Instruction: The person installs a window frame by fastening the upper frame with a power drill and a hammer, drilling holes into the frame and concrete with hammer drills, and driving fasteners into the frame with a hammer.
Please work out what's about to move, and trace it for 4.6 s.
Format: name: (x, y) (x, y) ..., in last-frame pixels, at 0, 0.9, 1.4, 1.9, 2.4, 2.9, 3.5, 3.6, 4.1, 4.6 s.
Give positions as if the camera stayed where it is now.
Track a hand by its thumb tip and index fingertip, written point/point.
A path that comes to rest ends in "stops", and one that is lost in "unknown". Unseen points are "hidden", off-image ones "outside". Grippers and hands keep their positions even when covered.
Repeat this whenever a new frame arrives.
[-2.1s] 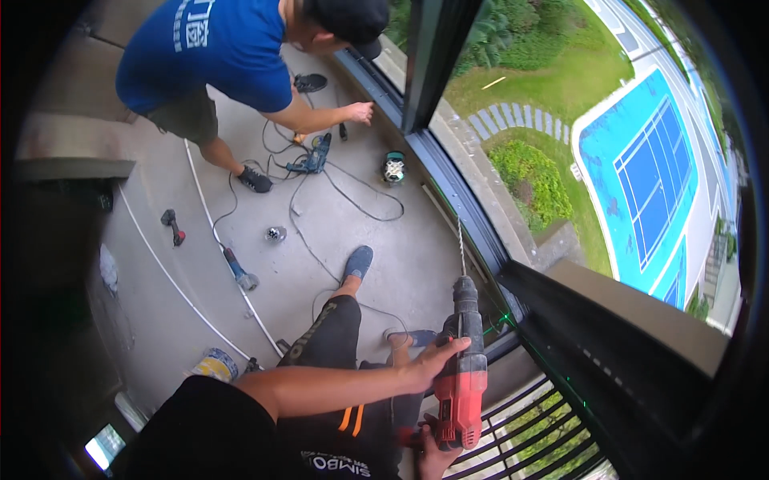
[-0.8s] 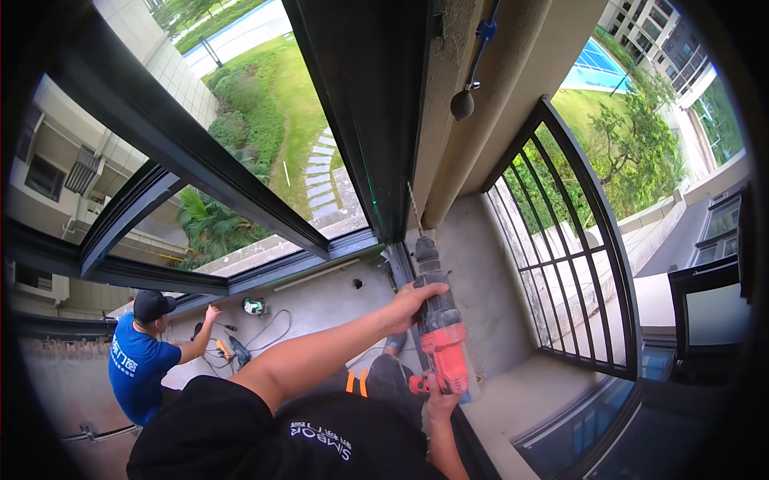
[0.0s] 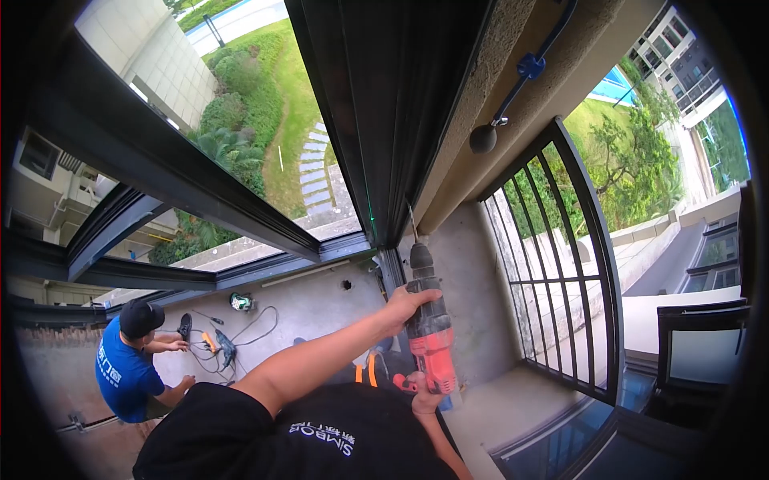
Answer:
left hand: (438, 293)/(435, 292) (426, 315)/(428, 314) (432, 343)/(434, 329) (437, 360)/(443, 354) (437, 356)/(443, 351) (438, 353)/(443, 349) stops
right hand: (417, 375)/(422, 373) (415, 376)/(419, 373) (417, 371)/(420, 368) (413, 371)/(428, 358) (412, 370)/(425, 358) (416, 366)/(429, 356) (415, 363)/(428, 353) stops

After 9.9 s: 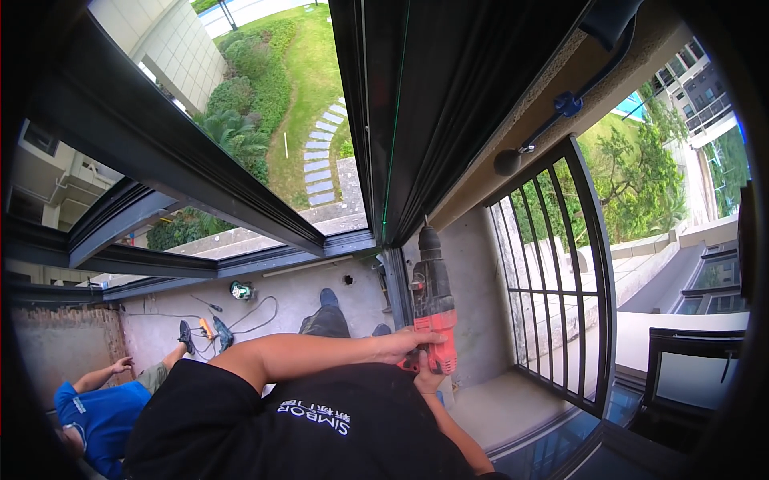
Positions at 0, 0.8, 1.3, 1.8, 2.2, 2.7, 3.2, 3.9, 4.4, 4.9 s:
red and black hammer drill: (434, 304) (433, 302) (433, 301) (433, 298) (434, 300) (438, 307) (438, 321) (435, 303) stops
left hand: (442, 338)/(447, 337) (441, 336)/(446, 336) (441, 335)/(445, 335) (440, 333)/(444, 333) (445, 326)/(448, 322) (450, 338)/(451, 330) (451, 352)/(453, 345) (445, 329)/(448, 321) stops
right hand: (421, 353)/(434, 342) (421, 351)/(434, 340) (421, 349)/(433, 339) (421, 348)/(433, 338) (424, 347)/(437, 340) (428, 359)/(446, 349) (428, 371)/(439, 362) (422, 352)/(435, 342) stops

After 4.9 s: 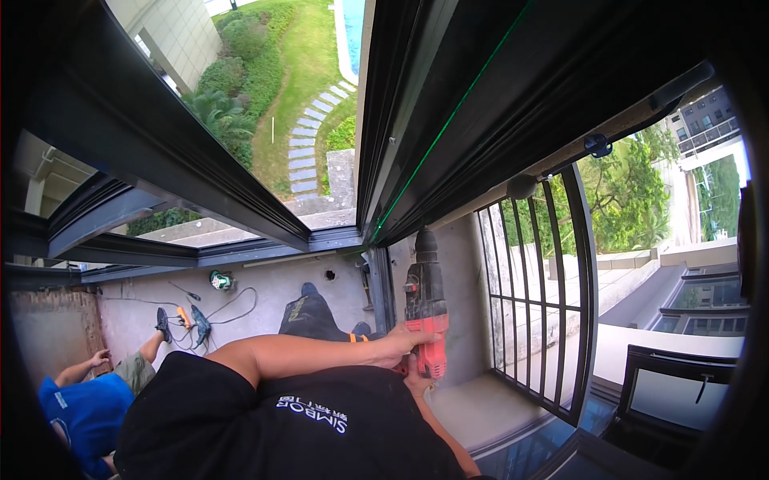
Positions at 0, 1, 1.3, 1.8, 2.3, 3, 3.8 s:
red and black hammer drill: (427, 307) (430, 319) (429, 311) (425, 323) (427, 321) (428, 345) (424, 302)
left hand: (438, 336)/(440, 329) (446, 352)/(445, 346) (442, 340)/(441, 334) (441, 355)/(441, 348) (443, 356)/(442, 349) (444, 376)/(443, 369) (441, 331)/(440, 322)
right hand: (410, 356)/(424, 347) (420, 370)/(431, 359) (418, 360)/(428, 348) (414, 373)/(428, 361) (416, 373)/(430, 361) (419, 395)/(431, 382) (416, 347)/(426, 337)

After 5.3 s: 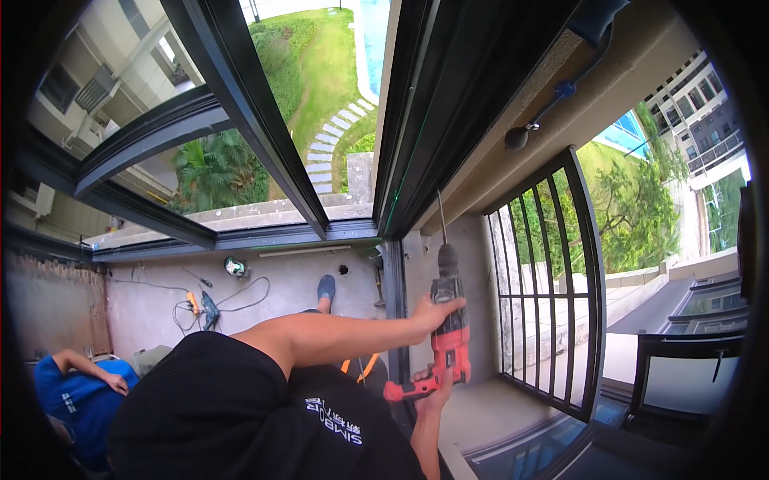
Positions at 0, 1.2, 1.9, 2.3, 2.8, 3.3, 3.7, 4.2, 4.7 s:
red and black hammer drill: (448, 324) (320, 307) (288, 289) (277, 265) (303, 263) stops
long silver anchor fastener: hidden (150, 359) (174, 356) (236, 376) (256, 362) (268, 335) (261, 319) (279, 341) (307, 362)
left hand: (463, 302)/(457, 305) (310, 296)/(331, 303) (177, 353)/(187, 355) (237, 378)/(246, 381) (255, 367)/(261, 364) (267, 345)/(275, 346) (264, 329)/(270, 331) (278, 344)/(283, 348) (307, 359)/(312, 363)
right hand: (453, 369)/(433, 365) (353, 308)/(348, 314) (316, 283)/(314, 283) (295, 259)/(292, 260) (339, 267)/(333, 270) (281, 329)/(279, 341) (305, 328)/(309, 337) (369, 308)/(362, 309) (391, 299)/(387, 293)

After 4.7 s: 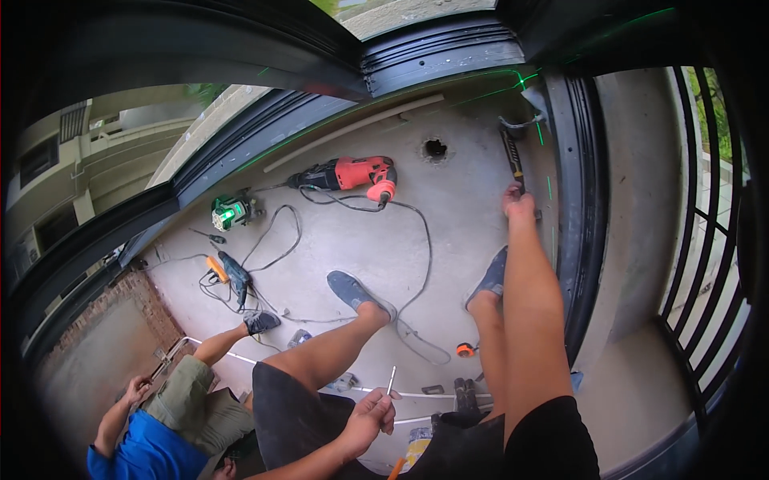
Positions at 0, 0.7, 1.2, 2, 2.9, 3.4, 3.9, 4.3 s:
steel hammer with black and yellow handle: (515, 170) (490, 415) hidden hidden hidden hidden hidden hidden
long silver anchor fastener: (390, 383) (335, 337) hidden hidden hidden hidden hidden hidden
left hand: (387, 396)/(399, 399) (342, 353)/(357, 354) unknown
right hand: (525, 189)/(518, 179) (483, 351)/(473, 361) unknown

